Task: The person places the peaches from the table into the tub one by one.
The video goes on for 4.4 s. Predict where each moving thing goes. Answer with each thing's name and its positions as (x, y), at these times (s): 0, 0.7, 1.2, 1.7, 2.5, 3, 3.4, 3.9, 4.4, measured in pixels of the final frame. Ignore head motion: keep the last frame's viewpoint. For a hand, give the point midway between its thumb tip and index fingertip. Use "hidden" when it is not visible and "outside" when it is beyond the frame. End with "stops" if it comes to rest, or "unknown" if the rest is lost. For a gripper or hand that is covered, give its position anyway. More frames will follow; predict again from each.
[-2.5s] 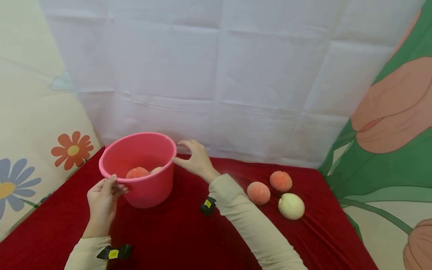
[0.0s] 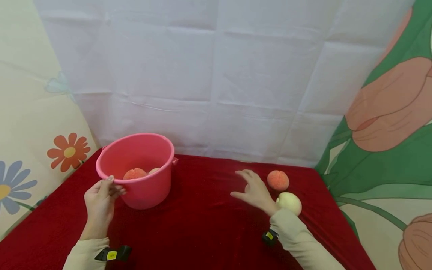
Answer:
pink and yellow peach: hidden (255, 192) (255, 192) (254, 191) (253, 187) (253, 183) (254, 178) (256, 173) (255, 171)
right hand: (235, 184) (253, 190) (253, 191) (254, 192) (253, 188) (253, 183) (254, 179) (256, 174) (255, 171)

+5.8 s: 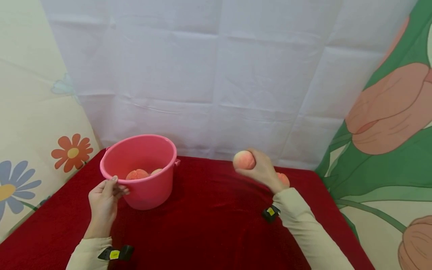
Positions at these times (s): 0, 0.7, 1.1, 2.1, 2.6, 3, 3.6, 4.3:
pink and yellow peach: (244, 161) (235, 156) (229, 153) (214, 147) (206, 144) (197, 143) (185, 142) (166, 141)
right hand: (242, 162) (232, 157) (227, 155) (211, 148) (204, 144) (194, 143) (182, 142) (162, 141)

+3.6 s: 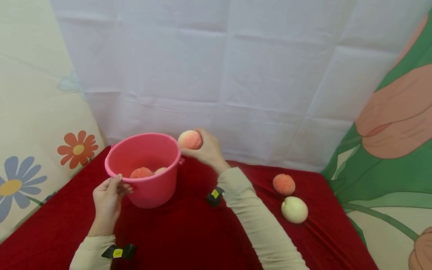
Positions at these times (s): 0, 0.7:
pink and yellow peach: (190, 141) (171, 140)
right hand: (186, 141) (167, 140)

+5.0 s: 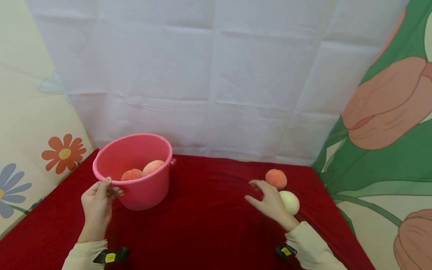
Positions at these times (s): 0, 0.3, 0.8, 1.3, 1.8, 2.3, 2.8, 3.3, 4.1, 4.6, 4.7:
pale yellow peach with blush: (288, 202) (288, 202) (288, 202) (284, 201) (282, 201) (279, 199) (278, 196) (277, 193) (275, 188) (274, 186) (273, 185)
right hand: (249, 192) (258, 198) (277, 198) (283, 201) (283, 203) (280, 200) (279, 197) (278, 194) (277, 186) (274, 185) (273, 184)

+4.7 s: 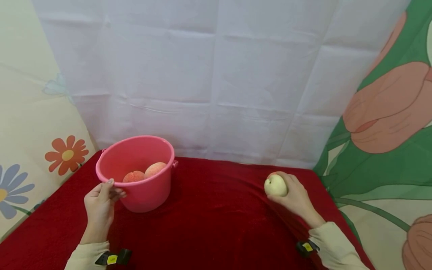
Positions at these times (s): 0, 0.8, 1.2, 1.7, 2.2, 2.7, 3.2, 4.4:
pale yellow peach with blush: (275, 187) (263, 180) (258, 178) (249, 175) (238, 172) (225, 168) (212, 162) (176, 146)
right hand: (275, 186) (262, 179) (256, 177) (247, 175) (236, 171) (223, 167) (210, 161) (172, 145)

